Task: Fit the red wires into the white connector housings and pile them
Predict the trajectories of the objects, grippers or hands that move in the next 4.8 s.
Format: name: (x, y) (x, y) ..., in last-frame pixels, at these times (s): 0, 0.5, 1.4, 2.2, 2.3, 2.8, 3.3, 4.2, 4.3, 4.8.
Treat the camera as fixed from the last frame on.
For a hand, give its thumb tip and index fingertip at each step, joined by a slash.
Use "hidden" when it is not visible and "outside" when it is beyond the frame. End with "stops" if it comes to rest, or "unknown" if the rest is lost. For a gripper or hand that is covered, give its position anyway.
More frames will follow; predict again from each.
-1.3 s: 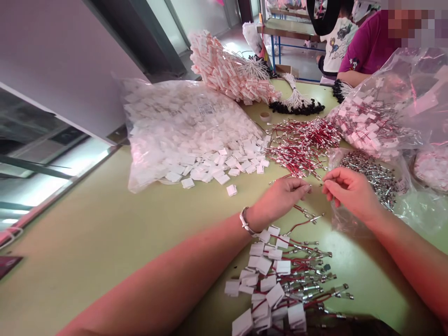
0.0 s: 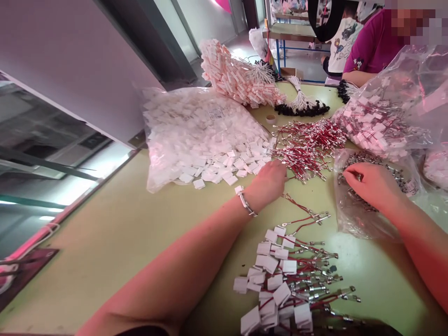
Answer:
red wire with metal terminals: (288, 177) (294, 177) hidden (311, 177) (314, 180) (315, 185) (310, 184) (323, 180) (322, 181) (328, 187)
right hand: (346, 177)/(344, 180) (354, 177)/(352, 181) (349, 172)/(347, 173) (332, 177)/(330, 177) (328, 179)/(327, 179) (324, 184)/(323, 187) (324, 184)/(325, 186) (339, 170)/(338, 181) (338, 170)/(338, 182) (341, 166)/(334, 171)

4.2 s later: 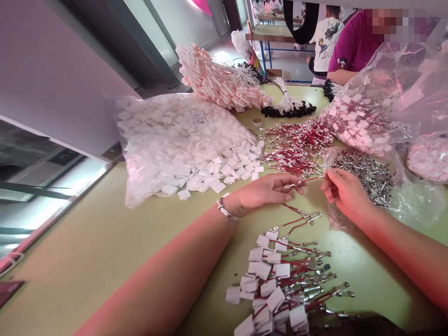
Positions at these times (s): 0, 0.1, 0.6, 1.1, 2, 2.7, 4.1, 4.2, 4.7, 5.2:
red wire with metal terminals: (309, 180) (309, 182) (316, 187) (311, 190) (308, 186) (307, 186) (326, 179) (324, 177) (295, 198) (285, 199)
left hand: (294, 197)/(305, 190) (294, 194)/(303, 189) (306, 197)/(310, 201) (308, 198)/(307, 204) (299, 189)/(305, 195) (303, 189)/(305, 196) (292, 179)/(294, 184) (291, 176)/(292, 181) (305, 185)/(302, 193) (297, 186)/(301, 189)
right hand: (325, 169)/(325, 180) (324, 169)/(326, 181) (326, 165)/(321, 170) (307, 188)/(313, 195) (303, 199)/(312, 212) (302, 195)/(313, 207) (320, 190)/(321, 202) (320, 189)/(321, 201) (299, 204)/(303, 217) (334, 180)/(337, 185)

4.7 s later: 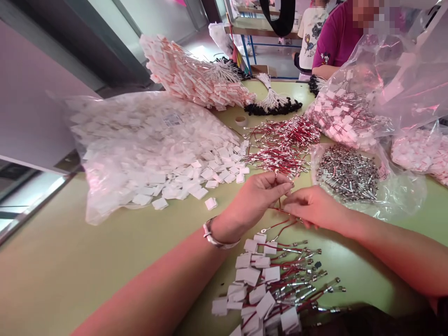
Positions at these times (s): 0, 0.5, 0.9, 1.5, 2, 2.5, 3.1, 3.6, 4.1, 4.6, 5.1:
white connector housing: (211, 203) (211, 203) (211, 203) (211, 203) (211, 203) (211, 203) (211, 210) (268, 200) (275, 214) (270, 236) (272, 228)
red wire with metal terminals: (286, 227) (286, 227) (286, 227) (286, 227) (286, 227) (284, 219) (281, 209) (286, 207) (299, 219) (292, 235) (293, 237)
red wire with metal terminals: (279, 224) (279, 224) (279, 224) (279, 224) (279, 224) (279, 224) (279, 224) (279, 224) (279, 224) (279, 224) (274, 210)
red wire with metal terminals: (280, 199) (267, 201) stops
red wire with metal terminals: hidden (276, 183) (277, 193) (279, 200) (281, 202) (264, 198) stops
left hand: (291, 184)/(288, 192) (284, 186)/(289, 188) (293, 192)/(294, 202) (291, 198)/(291, 208) (285, 188)/(284, 185) (263, 252)/(266, 256) (216, 213)/(214, 212) (270, 201)/(266, 198) (273, 218)/(271, 215) (216, 182)/(212, 180) (210, 192)/(208, 191)
right hand: (287, 205)/(291, 217) (323, 176)/(326, 182) (305, 186)/(300, 188) (302, 197)/(302, 204) (303, 196)/(300, 197) (280, 214)/(283, 216) (282, 209)/(286, 217) (285, 205)/(292, 217) (279, 216)/(288, 220) (276, 235)/(287, 241) (282, 209)/(280, 213)

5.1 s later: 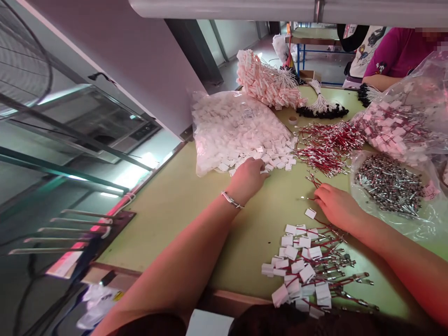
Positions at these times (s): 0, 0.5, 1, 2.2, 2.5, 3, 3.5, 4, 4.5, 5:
white connector housing: (263, 167) (288, 179) (305, 191) (295, 218) stops
white connector housing: hidden hidden (275, 169) (277, 172) (289, 180) (300, 186) (302, 186) (309, 193) (303, 203) (300, 209)
red wire with metal terminals: (314, 199) (325, 194) (322, 194) (315, 221) (315, 221) (315, 221) (315, 221) (315, 221) hidden hidden
red wire with metal terminals: (316, 185) (316, 185) (316, 185) (318, 186) (320, 192) (318, 195) (318, 195) (324, 199) (321, 211) (319, 223)
red wire with metal terminals: (317, 183) (317, 183) (317, 183) (317, 183) (317, 183) (317, 183) (317, 183) (317, 183) (317, 183) (312, 192)
left hand: (266, 173)/(263, 172) (291, 180)/(290, 180) (306, 186)/(306, 186) (279, 174)/(283, 169) (292, 176)/(290, 181) (301, 180)/(305, 183) (304, 185)/(306, 182) (313, 193)/(311, 191) (292, 170)/(296, 164) (293, 178)/(292, 176)
right hand: (320, 200)/(317, 204) (322, 196)/(322, 204) (323, 196)/(322, 203) (323, 185)/(322, 189) (324, 190)/(322, 194) (318, 197)/(315, 203) (317, 199)/(317, 210) (314, 201)/(315, 210) (312, 209)/(314, 216) (316, 194)/(316, 194)

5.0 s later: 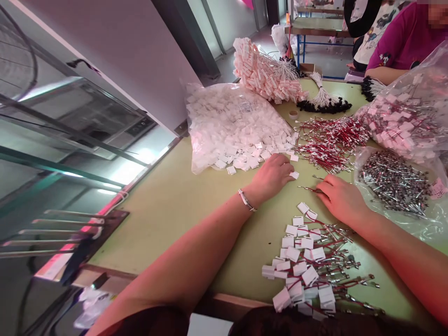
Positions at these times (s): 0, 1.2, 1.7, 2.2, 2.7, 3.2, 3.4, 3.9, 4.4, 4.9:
white connector housing: (295, 175) (311, 186) (308, 201) (302, 208) stops
white connector housing: hidden (278, 168) (280, 168) (282, 168) (303, 183) (311, 190) (310, 192) (308, 205) stops
white connector housing: hidden hidden hidden hidden (286, 160) (286, 160) (286, 160) (285, 159) (293, 171) (308, 184)
red wire with metal terminals: (316, 190) (326, 193) (326, 207) (321, 212) (321, 212) (321, 212) (321, 212) hidden hidden hidden
red wire with metal terminals: (321, 191) (321, 191) (321, 191) (317, 191) (323, 188) (321, 190) (320, 191) (321, 210) (325, 214) (325, 214)
red wire with metal terminals: (321, 178) (321, 178) (321, 178) (321, 178) (321, 178) (321, 178) (321, 178) (321, 178) (328, 181) (324, 187)
left hand: (294, 175)/(293, 173) (311, 189)/(309, 186) (304, 181)/(297, 173) (287, 171)/(285, 172) (306, 183)/(305, 181) (313, 188)/(309, 189) (315, 194)/(311, 194) (287, 165)/(295, 162) (298, 175)/(300, 166) (307, 186)/(311, 180)
right hand: (319, 192)/(319, 192) (323, 194)/(321, 202) (317, 206)/(315, 213) (320, 192)/(320, 196) (323, 189)/(319, 194) (324, 190)/(327, 199) (321, 191)/(322, 198) (319, 199)/(322, 208) (332, 182)/(330, 185) (324, 191)/(323, 197)

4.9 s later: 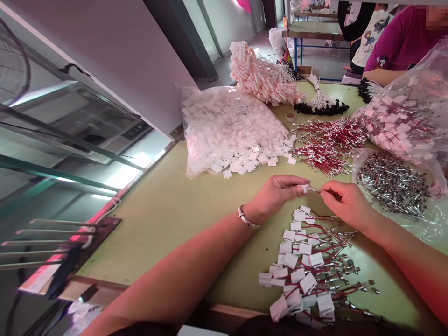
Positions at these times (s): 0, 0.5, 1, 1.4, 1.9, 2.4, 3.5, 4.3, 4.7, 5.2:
white connector housing: (305, 188) (308, 191) (305, 191) (309, 197) (311, 200) (308, 233) (312, 207) stops
red wire with metal terminals: (321, 191) (322, 190) (319, 196) (321, 198) (324, 201) (327, 235) (329, 220) stops
left hand: (305, 190)/(309, 183) (308, 193)/(303, 189) (307, 193)/(299, 190) (311, 202)/(305, 197) (314, 204)/(314, 199) (319, 229)/(311, 238) (320, 179)/(313, 182) (328, 178)/(323, 190) (327, 175)/(326, 184) (333, 184)/(323, 193)
right hand: (322, 195)/(321, 200) (324, 192)/(324, 198) (321, 197)/(320, 205) (321, 200)/(325, 210) (319, 204)/(322, 211) (326, 172)/(330, 168) (346, 153)/(349, 161) (361, 175)/(368, 180) (363, 175)/(361, 181) (342, 181)/(337, 183)

